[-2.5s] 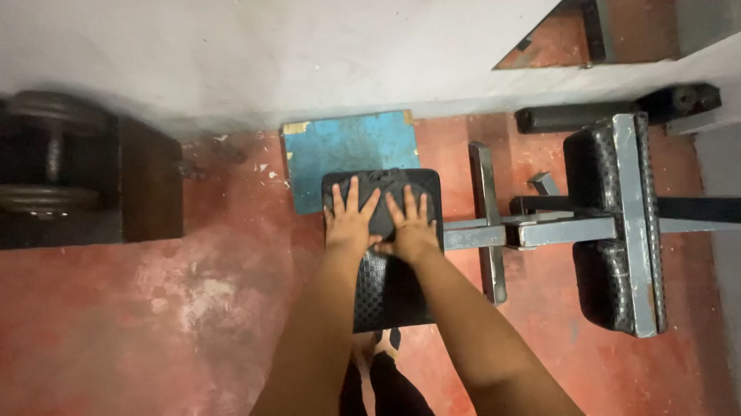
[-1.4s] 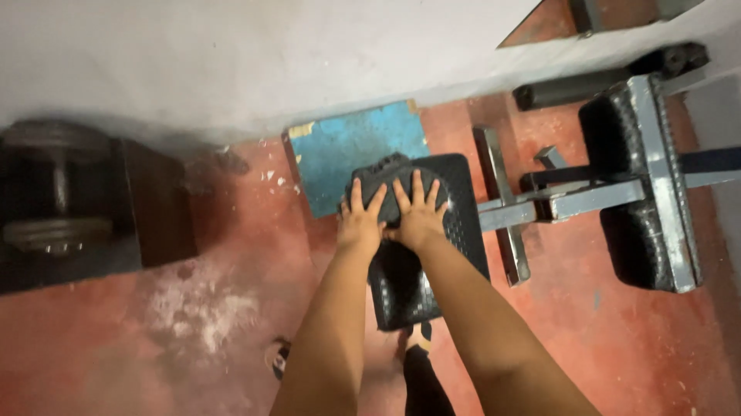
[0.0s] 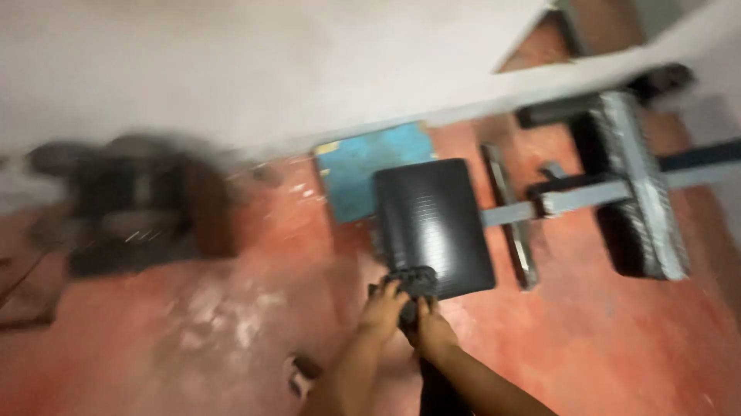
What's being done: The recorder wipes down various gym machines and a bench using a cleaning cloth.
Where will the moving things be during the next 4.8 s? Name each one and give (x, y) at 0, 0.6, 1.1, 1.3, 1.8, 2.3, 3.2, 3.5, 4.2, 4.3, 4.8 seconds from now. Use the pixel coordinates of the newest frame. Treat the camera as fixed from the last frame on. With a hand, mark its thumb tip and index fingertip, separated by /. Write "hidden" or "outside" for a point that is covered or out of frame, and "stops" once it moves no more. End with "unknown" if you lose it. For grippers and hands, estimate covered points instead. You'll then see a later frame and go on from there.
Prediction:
dark grey cleaning cloth: (408, 296) (111, 321) (93, 251) (69, 219) (96, 212) (181, 235) (147, 173) (116, 151) (175, 206) (151, 210) (184, 249)
left hand: (398, 309)/(408, 298) (106, 357)/(106, 322) (87, 278)/(85, 243) (73, 246)/(44, 204) (80, 231)/(63, 197) (139, 200)/(136, 182) (118, 189)/(104, 176) (125, 194)/(121, 185) (120, 191)/(118, 184) (118, 190)/(118, 184) (122, 194)/(118, 186)
right hand: (408, 328)/(424, 293) (147, 351)/(122, 298) (113, 273)/(98, 230) (102, 242)/(89, 200) (105, 232)/(125, 198) (178, 251)/(188, 237) (143, 189)/(161, 174) (97, 167)/(88, 139) (171, 231)/(179, 209) (139, 237)/(141, 210) (170, 268)/(189, 250)

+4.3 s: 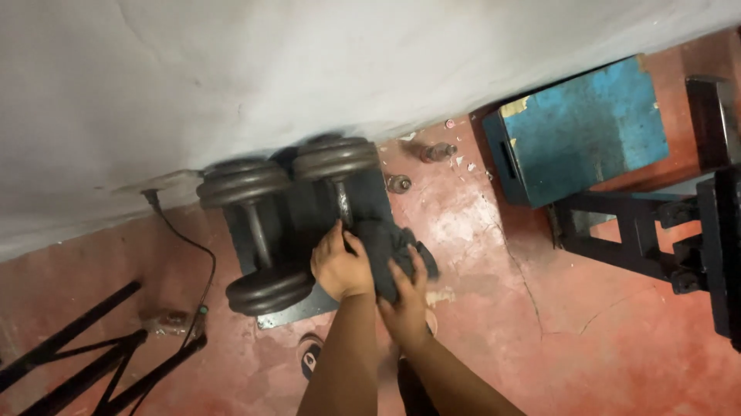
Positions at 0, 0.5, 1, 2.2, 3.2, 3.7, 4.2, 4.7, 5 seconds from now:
dark grey cleaning cloth: (391, 254) (398, 283) (292, 327) (264, 289) (228, 234) (221, 220) (274, 229) (295, 240) (269, 289)
left hand: (344, 232)/(338, 222) (355, 239)/(341, 226) (305, 368)/(304, 343) (258, 299)/(241, 270) (263, 273)/(241, 258) (251, 269)/(224, 255) (251, 279)/(220, 249) (247, 277)/(219, 252) (246, 292)/(214, 268)
right hand: (381, 293)/(388, 260) (392, 312)/(402, 283) (300, 365)/(290, 331) (260, 318)/(273, 278) (229, 268)/(212, 270) (253, 238)/(256, 194) (295, 232)/(307, 204) (306, 249)/(298, 230) (295, 315)/(298, 274)

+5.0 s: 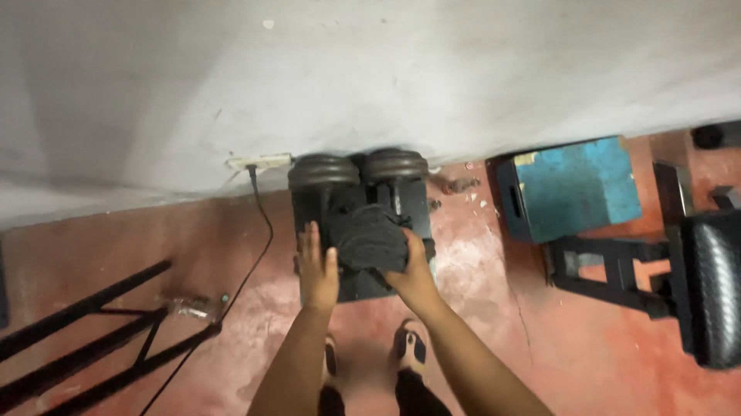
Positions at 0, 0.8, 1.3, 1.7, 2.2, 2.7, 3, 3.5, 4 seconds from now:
dark grey cleaning cloth: (370, 239) outside outside outside outside outside outside outside outside
left hand: (335, 248)/(312, 225) outside outside outside outside unknown
right hand: (385, 264)/(398, 228) outside outside outside outside outside outside outside outside

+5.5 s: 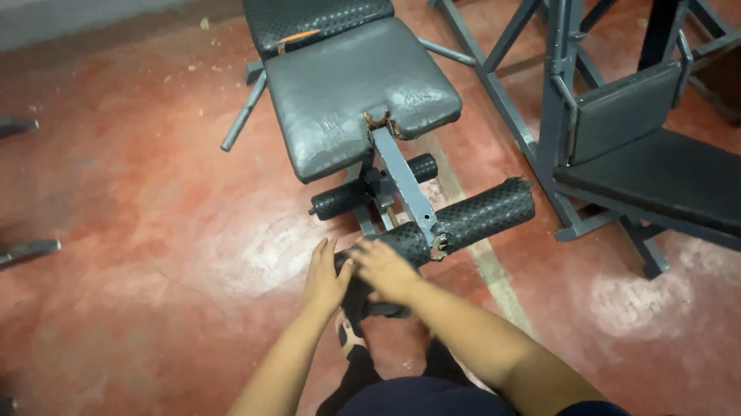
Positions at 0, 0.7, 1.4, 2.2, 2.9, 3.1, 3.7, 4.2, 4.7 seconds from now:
dark grey cleaning cloth: (368, 289) (486, 211) (499, 214) (518, 177) (446, 159) (425, 200) (379, 140) (410, 179) (393, 177)
left hand: (349, 262)/(330, 238) (459, 240)/(423, 215) (471, 247)/(446, 208) (506, 226)/(484, 202) (419, 198)/(396, 182) (410, 224)/(384, 201) (408, 200)/(387, 173) (422, 207)/(403, 185) (440, 240)/(424, 214)
right hand: (373, 298)/(345, 267) (496, 193)/(508, 151) (507, 227)/(492, 185) (531, 177)/(550, 143) (437, 186)/(451, 134) (433, 236)/(403, 193) (381, 163)/(377, 130) (415, 206)/(400, 174) (409, 206)/(395, 173)

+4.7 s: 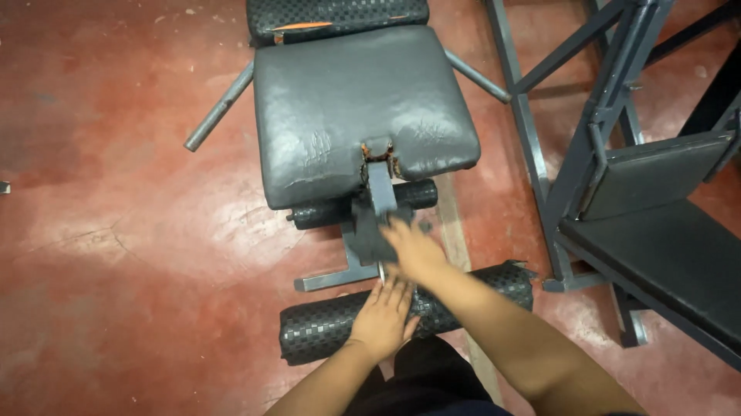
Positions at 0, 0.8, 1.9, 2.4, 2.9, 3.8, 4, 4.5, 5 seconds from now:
dark grey cleaning cloth: (380, 231) (421, 234) (435, 272) (348, 279) (274, 270) (159, 172) (192, 156) (296, 92) (349, 54)
left hand: (416, 322)/(406, 284) (414, 306)/(402, 271) (403, 275)/(396, 253) (303, 284)/(309, 253) (241, 287)/(237, 246) (118, 137)/(147, 143) (158, 116)/(175, 120) (278, 82)/(281, 39) (338, 63)/(343, 31)
right hand: (391, 270)/(383, 227) (418, 239)/(410, 229) (458, 301)/(439, 244) (357, 284)/(349, 255) (302, 260)/(291, 244) (215, 168)/(224, 162) (242, 157)/(256, 152) (311, 107)/(344, 84) (338, 61)/(352, 32)

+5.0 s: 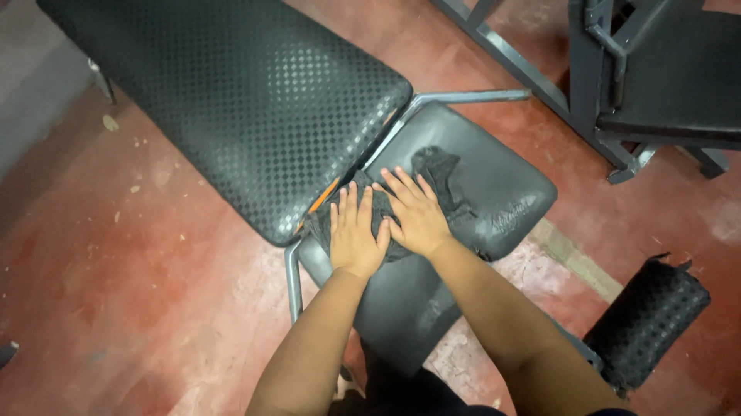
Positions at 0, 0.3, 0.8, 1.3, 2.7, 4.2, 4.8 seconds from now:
dark grey cleaning cloth: (391, 206) (391, 189) (387, 283) (358, 202) (353, 358) (257, 165) (249, 101)
left hand: (388, 222)/(368, 188) (386, 205)/(366, 170) (393, 315)/(382, 271) (370, 231)/(341, 196) (344, 401)/(338, 373) (255, 211)/(254, 137) (244, 154)/(244, 84)
right hand: (386, 219)/(378, 184) (389, 188)/(402, 148) (401, 274)/(407, 237) (364, 192)/(352, 163) (372, 341)/(372, 319) (267, 155)/(305, 133) (253, 104)/(282, 77)

